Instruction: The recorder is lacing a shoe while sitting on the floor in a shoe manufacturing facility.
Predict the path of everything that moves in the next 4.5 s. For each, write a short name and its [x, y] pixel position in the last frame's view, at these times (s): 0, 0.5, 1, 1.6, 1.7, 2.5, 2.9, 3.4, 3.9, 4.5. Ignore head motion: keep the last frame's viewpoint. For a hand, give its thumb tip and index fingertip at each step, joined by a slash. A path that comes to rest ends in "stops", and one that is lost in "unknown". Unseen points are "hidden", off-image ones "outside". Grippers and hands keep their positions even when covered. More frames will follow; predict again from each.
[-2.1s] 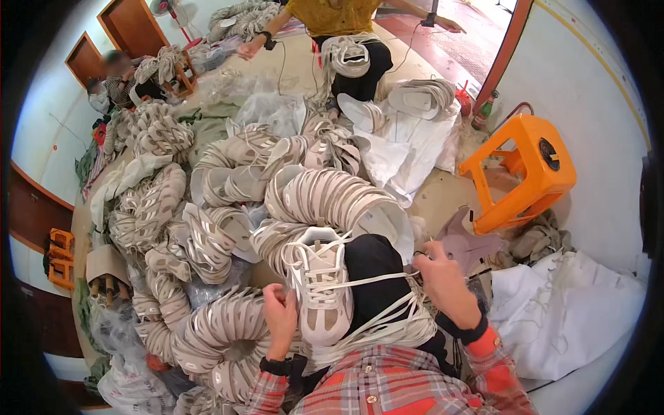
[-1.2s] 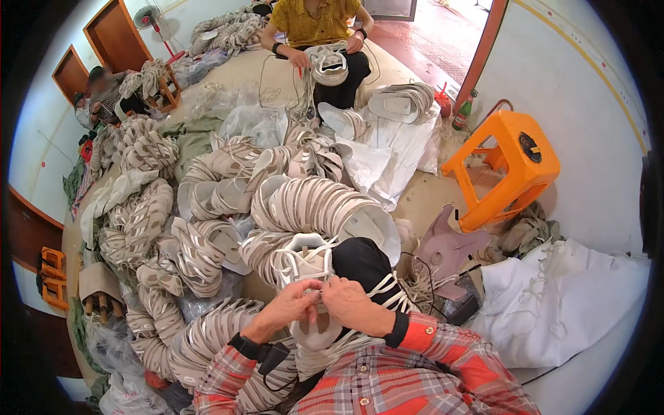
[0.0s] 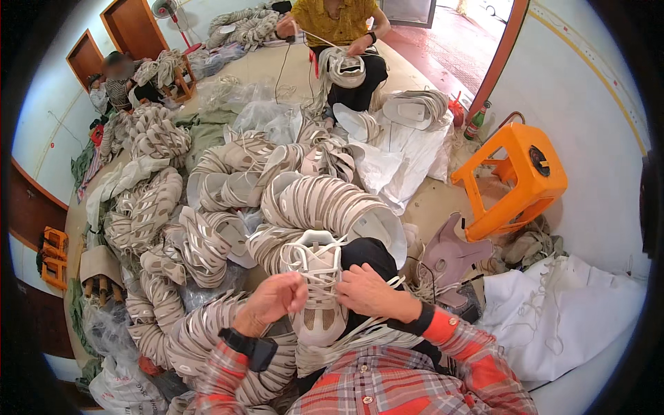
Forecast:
flat white shoelace: [319, 287] [313, 292] [314, 277] [315, 277] [316, 278] [312, 290] [309, 289] [312, 285] [323, 284] [334, 280]
right hand: [341, 300]/[348, 293] [329, 274]/[325, 277] [303, 301]/[303, 294] [318, 300]/[311, 279] [318, 305]/[309, 281] [313, 284]/[307, 281] [318, 286]/[313, 289] [322, 290]/[321, 282] [368, 216]/[360, 211] [561, 225]/[560, 220]

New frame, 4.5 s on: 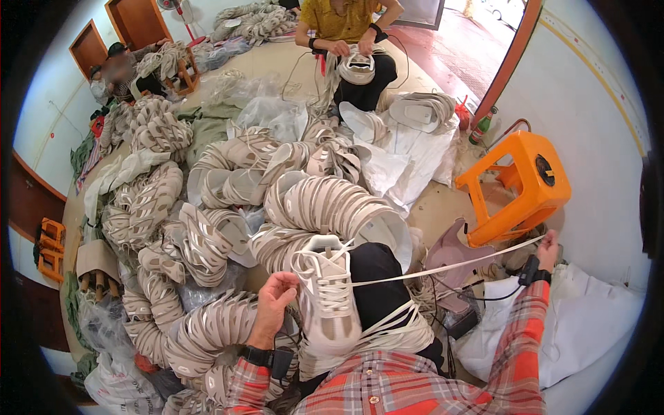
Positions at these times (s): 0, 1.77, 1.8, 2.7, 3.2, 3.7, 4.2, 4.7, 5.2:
beige and white sneaker upper: [328, 293] [322, 296] [322, 296] [322, 296] [325, 296] [324, 295] [315, 298] [327, 295] [323, 296]
flat white shoelace: [334, 286] [323, 290] [323, 290] [323, 288] [325, 290] [325, 289] [318, 288] [329, 287] [348, 283]
left hand: [296, 291]/[293, 277] [307, 288]/[304, 284] [307, 287]/[303, 283] [308, 287]/[303, 287] [317, 288]/[317, 289] [317, 285]/[312, 283] [299, 296]/[292, 296] [298, 322]/[295, 324] [347, 287]/[350, 273]
right hand: [552, 234]/[552, 229] [339, 274]/[336, 276] [338, 274]/[335, 276] [336, 275]/[335, 275] [335, 274]/[334, 274] [335, 290]/[337, 284] [391, 267]/[393, 265] [348, 287]/[354, 292] [501, 263]/[500, 264]

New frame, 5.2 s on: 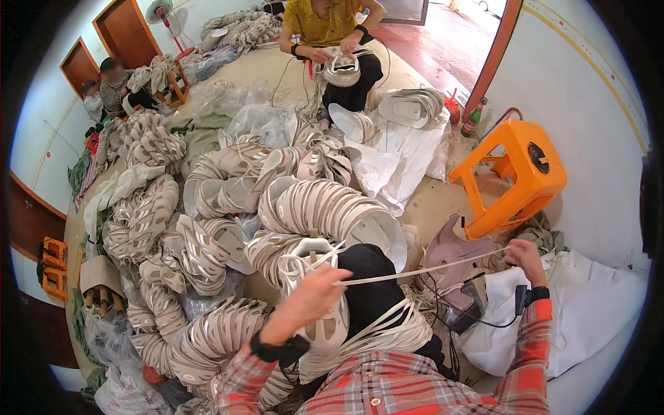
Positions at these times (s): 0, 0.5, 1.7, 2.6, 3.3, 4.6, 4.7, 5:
flat white shoelace: [348, 282] [332, 296] [322, 295] [328, 286] [301, 276] [322, 295] [322, 294] [319, 283]
left hand: [342, 287]/[345, 272] [331, 300]/[331, 290] [327, 280]/[322, 284] [316, 293]/[314, 300] [94, 216]/[98, 208] [303, 281]/[300, 289] [302, 281]/[299, 290] [276, 285]/[281, 291]
right hand: [509, 256]/[508, 256] [368, 278]/[366, 278] [343, 288]/[343, 284] [365, 287]/[369, 286] [308, 286]/[309, 284] [315, 277]/[309, 280] [315, 277]/[311, 281] [372, 240]/[373, 236]

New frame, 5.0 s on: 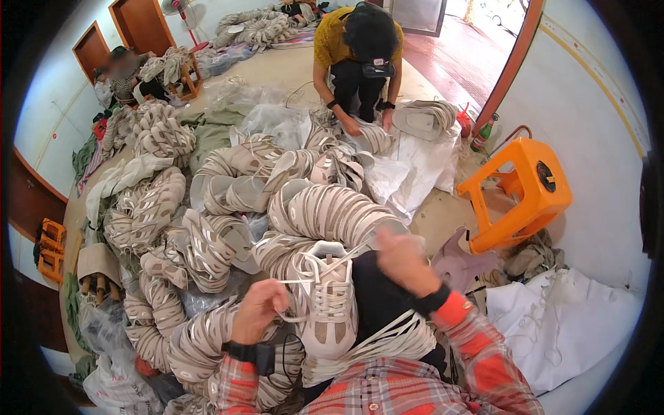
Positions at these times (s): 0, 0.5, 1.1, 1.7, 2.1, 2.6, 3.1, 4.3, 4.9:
flat white shoelace: [328, 288] [327, 289] [329, 286] [328, 285] [334, 287] [379, 284] [372, 300] [330, 287] [330, 292]
left hand: [285, 289]/[290, 295] [267, 288]/[274, 274] [317, 300]/[323, 300] [300, 302]/[306, 291] [298, 280]/[309, 277] [360, 291]/[365, 287] [359, 308]/[367, 301] [315, 276]/[307, 275] [335, 275]/[337, 271]
right hand: [382, 249]/[383, 244] [418, 218]/[410, 218] [441, 194]/[437, 194] [493, 209]/[491, 210] [524, 201]/[521, 200] [523, 226]/[520, 224] [385, 305]/[383, 302] [356, 283]/[351, 277] [349, 282]/[351, 274]

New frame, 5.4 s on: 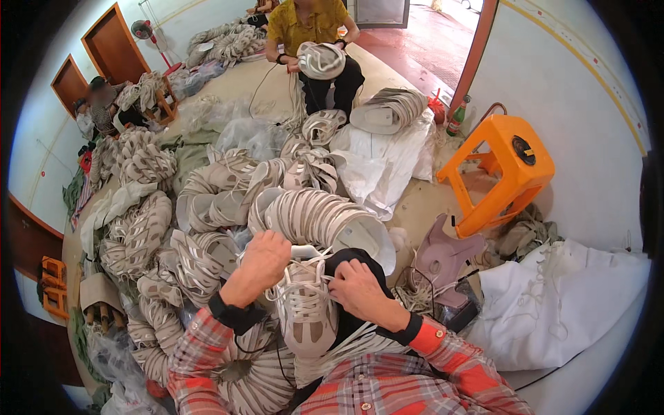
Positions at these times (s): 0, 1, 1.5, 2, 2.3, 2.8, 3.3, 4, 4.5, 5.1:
left hand: [285, 263]/[285, 259] [242, 245]/[243, 250] [209, 252]/[212, 253] [206, 257]/[210, 257] [199, 257]/[204, 257] [172, 275]/[171, 277] [222, 287]/[220, 281] [310, 275]/[307, 270] [303, 248]/[305, 242] [281, 222]/[292, 229]
right hand: [335, 292]/[337, 288] [339, 247]/[340, 243] [346, 290]/[345, 282] [329, 266]/[328, 263] [339, 290]/[339, 284] [332, 272]/[338, 276] [344, 284]/[345, 287] [328, 285]/[331, 285] [320, 290]/[321, 284] [294, 219]/[294, 222]

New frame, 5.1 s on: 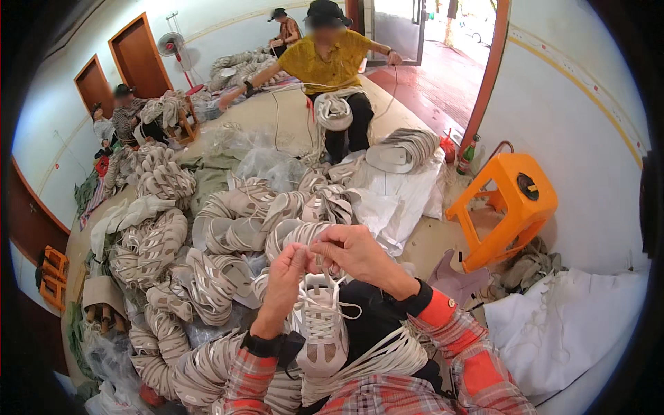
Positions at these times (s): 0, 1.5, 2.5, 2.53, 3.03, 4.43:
beige and white sneaker upper: [322, 325] [318, 323] [365, 268] [367, 266] [301, 252] [301, 252]
short stack of nested beige shoe uppers: [264, 285] [264, 285] [264, 285] [264, 285] [283, 288] [256, 275]
left hand: [303, 250]/[312, 257] [310, 284]/[309, 291] [378, 274]/[381, 273] [377, 279]/[381, 278] [261, 297]/[269, 305] [337, 321]/[349, 319]
right hand: [316, 248]/[316, 251] [390, 282]/[401, 259] [399, 274]/[397, 267] [401, 275]/[399, 269] [356, 332]/[363, 319] [347, 299]/[358, 277]

